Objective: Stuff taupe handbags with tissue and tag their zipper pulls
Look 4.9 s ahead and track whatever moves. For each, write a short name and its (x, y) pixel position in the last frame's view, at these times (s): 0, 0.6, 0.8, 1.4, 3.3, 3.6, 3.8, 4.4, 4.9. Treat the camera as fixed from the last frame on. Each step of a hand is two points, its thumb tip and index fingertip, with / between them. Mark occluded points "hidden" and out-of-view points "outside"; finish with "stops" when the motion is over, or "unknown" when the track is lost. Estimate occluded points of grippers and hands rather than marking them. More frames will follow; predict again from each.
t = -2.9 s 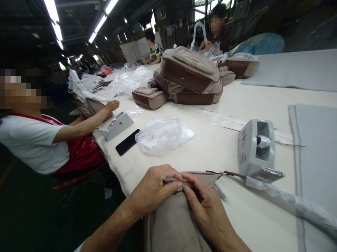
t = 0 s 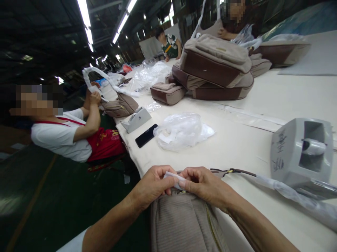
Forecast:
taupe handbag with wrapped handle: (184, 223) (177, 220) (176, 220) (182, 221) hidden hidden hidden (189, 225) (178, 229)
small white tissue strip: (175, 180) (173, 182) (170, 183) (173, 188) hidden hidden hidden (176, 196) (177, 200)
piece of clear tape: hidden hidden hidden hidden (333, 197) (332, 197) (331, 200) (291, 197) (180, 197)
left hand: (179, 179)/(178, 184) (174, 184)/(175, 183) (174, 186)/(174, 184) (171, 189)/(177, 190) unknown
right hand: (179, 183)/(182, 188) (178, 185)/(179, 192) (179, 185)/(179, 193) (181, 183)/(183, 194) outside (332, 197)/outside (335, 200)/outside (293, 203)/(295, 209) (178, 201)/(188, 207)

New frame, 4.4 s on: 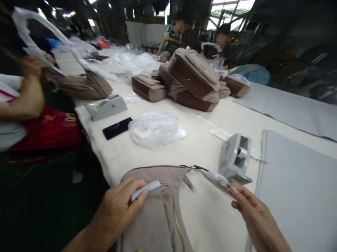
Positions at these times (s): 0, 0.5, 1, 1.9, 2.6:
taupe handbag with wrapped handle: (155, 213) (146, 218) (148, 220) (143, 240) (133, 242)
small white tissue strip: (146, 189) (147, 192) (149, 191) (143, 190) (136, 193)
piece of clear tape: (226, 184) (151, 189) (151, 190) hidden hidden
left hand: (143, 192)/(145, 193) (143, 204)/(150, 201) (144, 204)/(149, 200) (148, 189)/(141, 196) (142, 185)/(144, 191)
right hand: (226, 187)/(226, 192) (150, 192)/(157, 197) (153, 197)/(157, 201) (145, 195)/(159, 191) (146, 193)/(141, 191)

